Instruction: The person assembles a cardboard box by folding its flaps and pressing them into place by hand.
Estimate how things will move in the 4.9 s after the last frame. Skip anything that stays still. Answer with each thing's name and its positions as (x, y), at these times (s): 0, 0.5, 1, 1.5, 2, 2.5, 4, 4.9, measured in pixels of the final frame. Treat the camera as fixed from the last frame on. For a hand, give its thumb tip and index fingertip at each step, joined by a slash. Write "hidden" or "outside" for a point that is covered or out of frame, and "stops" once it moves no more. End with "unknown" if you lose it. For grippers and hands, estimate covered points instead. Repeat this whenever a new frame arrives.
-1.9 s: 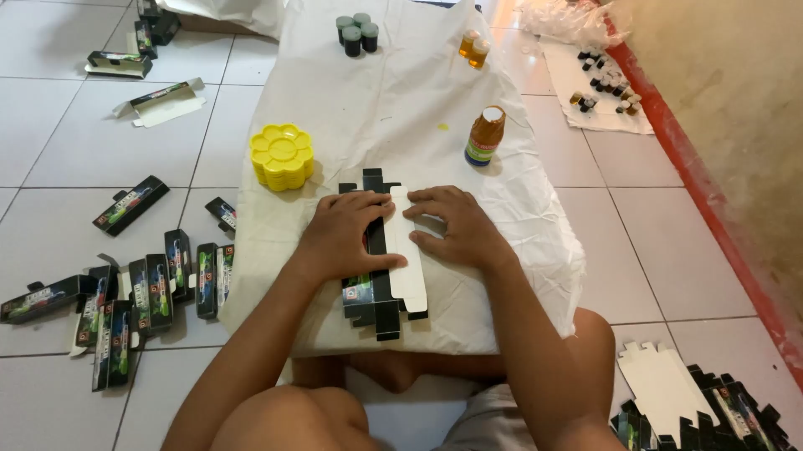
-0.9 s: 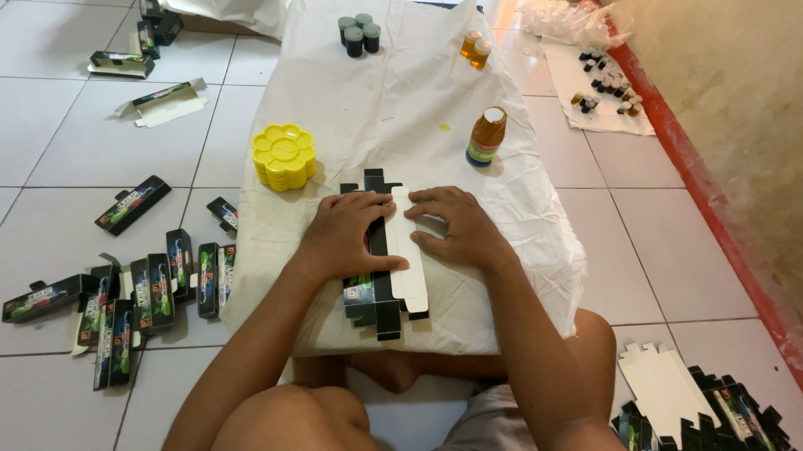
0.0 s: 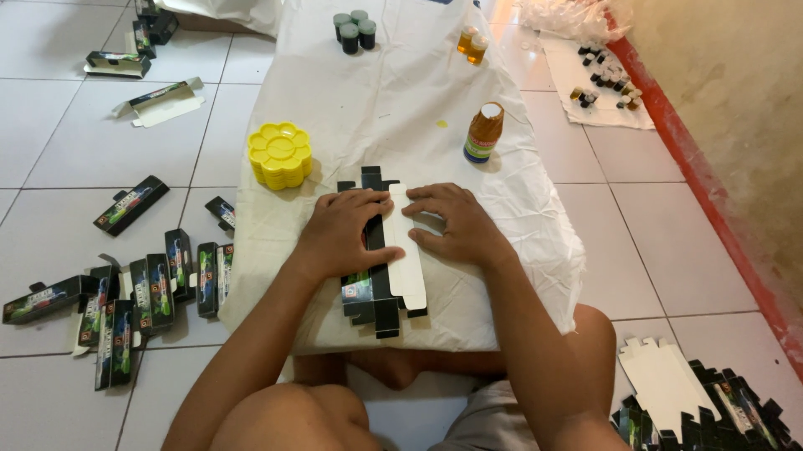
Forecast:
left hand: (403, 252)/(392, 205) (403, 257)/(392, 206) (406, 259)/(392, 206) (404, 257)/(392, 206) (405, 258)/(392, 206) (404, 257)/(391, 207) (404, 257)/(393, 207) (393, 232)/(391, 209)

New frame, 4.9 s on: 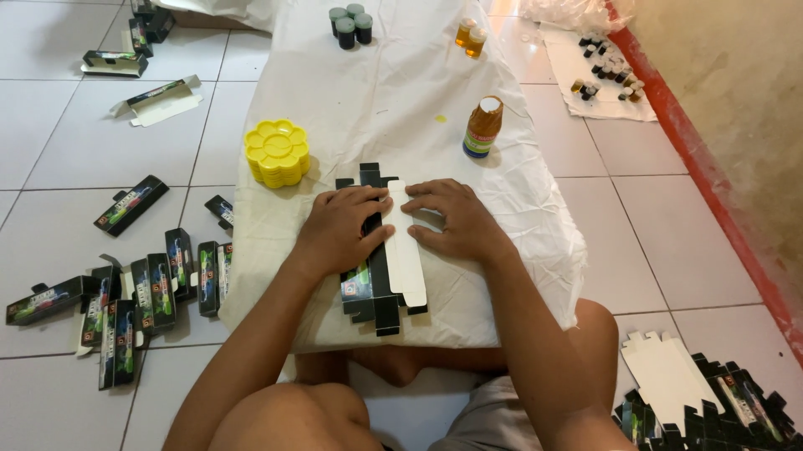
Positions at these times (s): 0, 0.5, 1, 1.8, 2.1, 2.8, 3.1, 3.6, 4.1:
left hand: (392, 228)/(390, 205) (393, 228)/(390, 204) (393, 230)/(389, 206) (398, 243)/(390, 203) (400, 248)/(398, 214) (394, 227)/(389, 202) (398, 211)/(388, 202) (396, 204)/(389, 184) (394, 203)/(392, 180)

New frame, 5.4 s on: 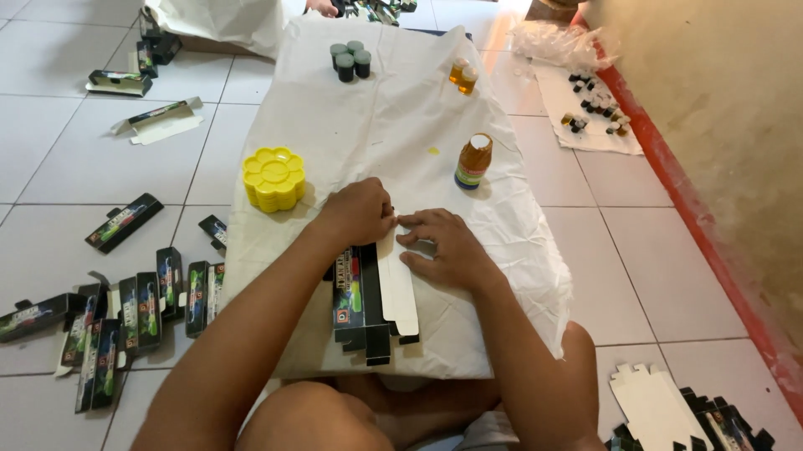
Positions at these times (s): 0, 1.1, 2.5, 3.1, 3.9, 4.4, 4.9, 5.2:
left hand: (390, 219)/(382, 221) (386, 222)/(385, 215) (391, 222)/(389, 217) (391, 232)/(389, 219) (392, 232)/(388, 220) (401, 247)/(393, 216) (402, 256)/(395, 212) (408, 263)/(395, 213)
right hand: (403, 257)/(400, 247) (406, 248)/(401, 244) (408, 248)/(405, 248) (398, 254)/(406, 250) (400, 258)/(406, 233) (396, 273)/(407, 216) (412, 243)/(405, 210) (413, 239)/(406, 208)

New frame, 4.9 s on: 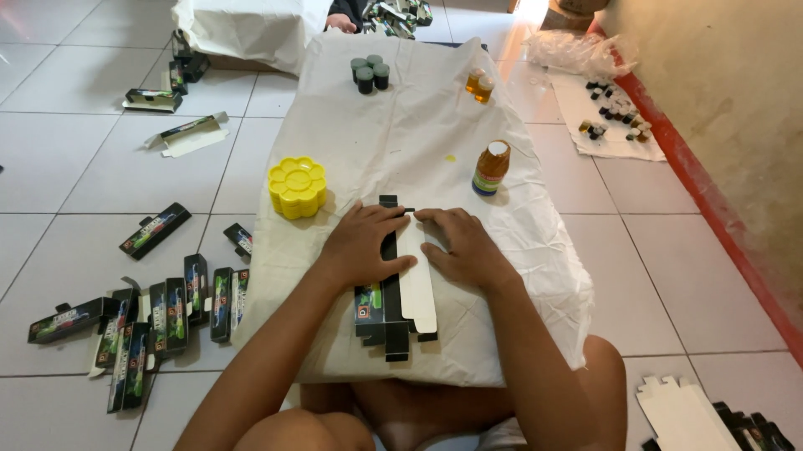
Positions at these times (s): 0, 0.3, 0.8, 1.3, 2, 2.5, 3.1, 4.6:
flat black and white cardboard box: (394, 274) (396, 269) (397, 271) (396, 270) (397, 268) (396, 266) (396, 263) (395, 257)
left hand: (417, 260)/(410, 217) (423, 267)/(410, 217) (421, 272)/(411, 219) (420, 265)/(409, 217) (421, 277)/(411, 222) (418, 260)/(413, 230) (420, 265)/(413, 227) (419, 272)/(412, 229)

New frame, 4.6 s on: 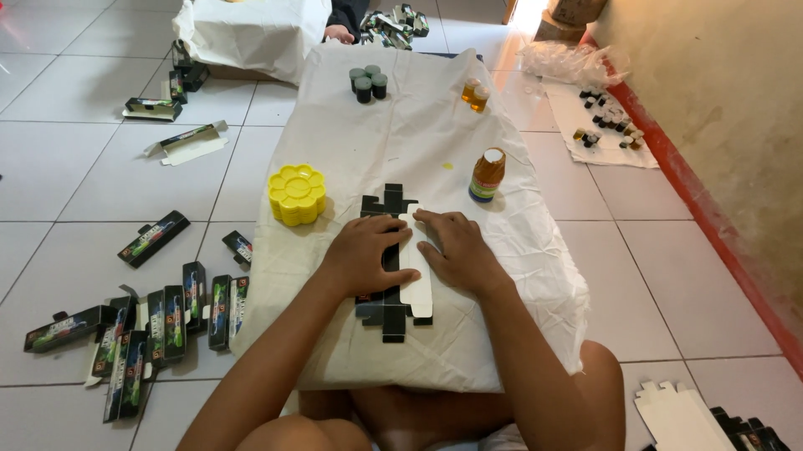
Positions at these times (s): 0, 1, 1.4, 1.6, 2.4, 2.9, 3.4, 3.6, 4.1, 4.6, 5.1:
flat black and white cardboard box: (394, 261) (395, 265) (396, 265) (396, 269) (395, 270) (395, 271) (393, 276) (391, 279) (393, 281) (394, 286) (399, 288)
left hand: (417, 276)/(411, 234) (419, 272)/(409, 238) (424, 290)/(408, 230) (417, 266)/(410, 232) (415, 260)/(413, 233) (424, 273)/(411, 235) (415, 262)/(412, 233) (406, 251)/(407, 240) (410, 248)/(407, 245) (411, 253)/(407, 239) (421, 266)/(409, 238)

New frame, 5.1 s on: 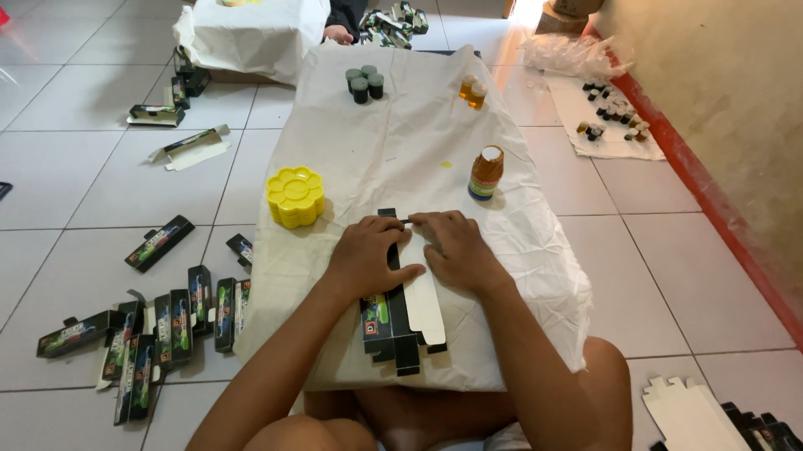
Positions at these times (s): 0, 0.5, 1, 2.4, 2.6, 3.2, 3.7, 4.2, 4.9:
flat black and white cardboard box: (399, 287) (392, 291) (396, 295) (399, 277) (399, 273) (398, 266) (399, 263) (399, 264) (396, 269)
left hand: (421, 265)/(409, 237) (410, 249)/(406, 243) (406, 248)/(407, 245) (419, 265)/(415, 243) (422, 272)/(412, 237) (424, 279)/(416, 246) (429, 294)/(413, 254) (431, 301)/(414, 254) (417, 271)/(411, 251)

